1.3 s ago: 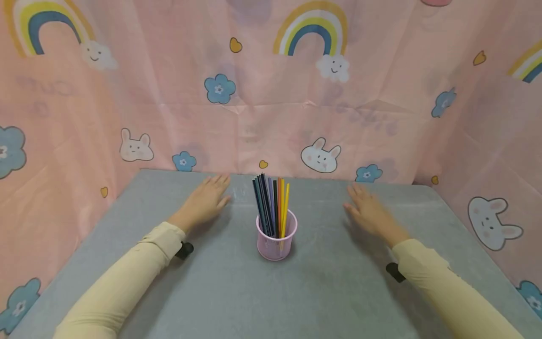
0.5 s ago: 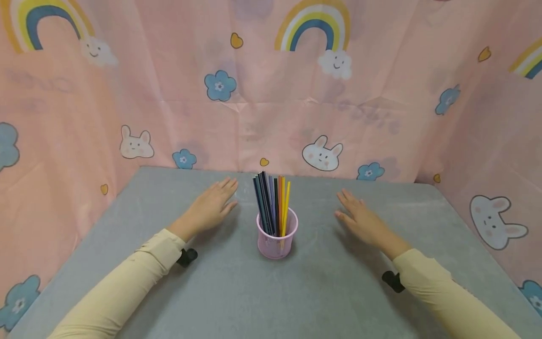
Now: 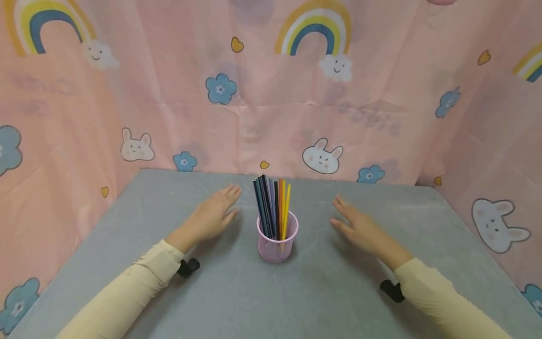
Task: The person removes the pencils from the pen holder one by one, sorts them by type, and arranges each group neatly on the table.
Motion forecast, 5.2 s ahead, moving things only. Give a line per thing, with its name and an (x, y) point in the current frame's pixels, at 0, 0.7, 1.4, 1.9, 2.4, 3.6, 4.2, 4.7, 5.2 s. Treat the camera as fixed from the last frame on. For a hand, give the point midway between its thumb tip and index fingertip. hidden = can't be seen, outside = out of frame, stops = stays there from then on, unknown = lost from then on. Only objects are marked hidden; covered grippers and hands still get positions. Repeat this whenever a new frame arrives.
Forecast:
yellow pencil with blue eraser: (286, 219) (286, 219) (286, 219) (286, 219) (286, 219) (286, 219) (285, 219) (289, 217) (297, 208)
left hand: (248, 200) (255, 207) (265, 211) (269, 215) stops
right hand: (338, 210) (329, 217) (320, 215) (319, 212) (313, 209) (296, 195) (293, 195) (299, 193) (308, 184)

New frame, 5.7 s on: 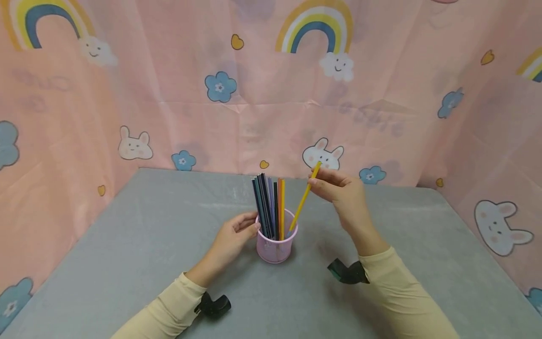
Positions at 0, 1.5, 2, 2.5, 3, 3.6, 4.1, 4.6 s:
yellow pencil with blue eraser: (303, 201) (318, 218) (314, 228) (311, 235) (312, 240) (309, 243) stops
right hand: (317, 174) (326, 186) (323, 197) (317, 206) (317, 211) (314, 215) (313, 218) (312, 220)

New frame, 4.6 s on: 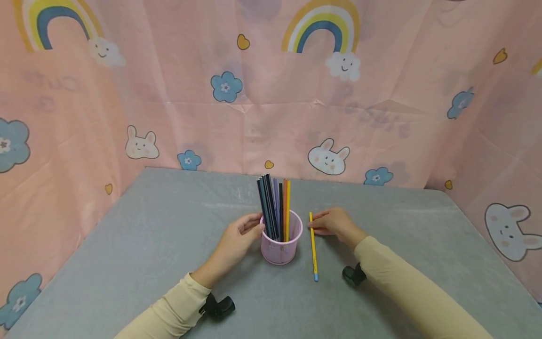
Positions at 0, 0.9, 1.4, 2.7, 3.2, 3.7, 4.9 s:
yellow pencil with blue eraser: (288, 217) (288, 217) (288, 217) (288, 217) (287, 216) (288, 217) (304, 202)
right hand: (317, 221) (316, 222) (318, 215) (302, 197) (297, 196) (296, 196) (319, 181)

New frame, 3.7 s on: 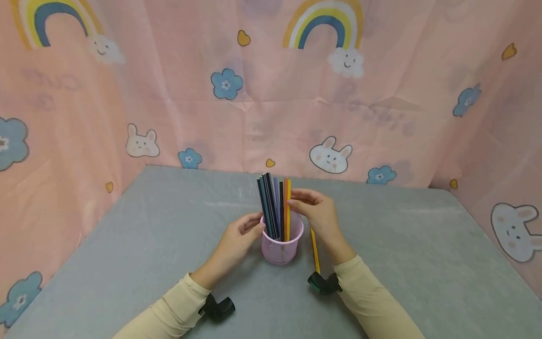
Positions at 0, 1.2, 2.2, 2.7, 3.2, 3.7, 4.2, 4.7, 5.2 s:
yellow pencil with blue eraser: (289, 217) (305, 201) (335, 190) (335, 202) (340, 209) (337, 224) (336, 235) (334, 240) (330, 243)
right hand: (297, 195) (320, 180) (352, 168) (348, 174) (348, 183) (344, 199) (340, 210) (337, 216) (334, 219)

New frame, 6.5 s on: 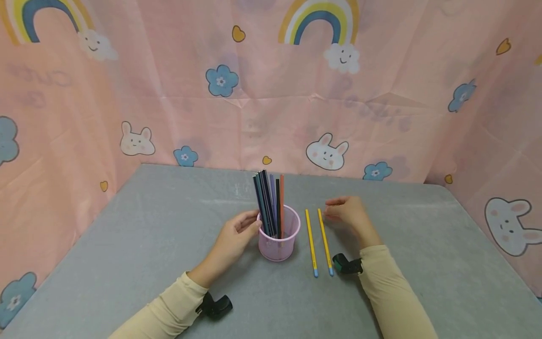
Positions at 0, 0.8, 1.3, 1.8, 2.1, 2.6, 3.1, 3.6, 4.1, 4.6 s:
right hand: (332, 207) (316, 195) (306, 194) (299, 195) (295, 196) (291, 194) (290, 195) (290, 195) (291, 195) (298, 188)

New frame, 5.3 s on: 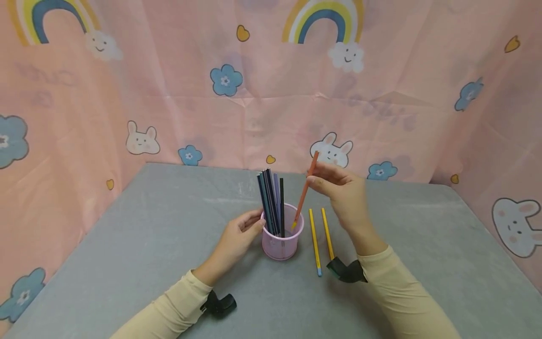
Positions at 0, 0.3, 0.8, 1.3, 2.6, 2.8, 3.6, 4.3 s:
orange pencil with yellow eraser: (305, 193) (317, 183) (334, 186) (347, 204) (349, 232) (348, 235) (343, 239) (344, 242)
right hand: (315, 171) (329, 162) (345, 164) (354, 180) (351, 207) (350, 209) (345, 217) (346, 223)

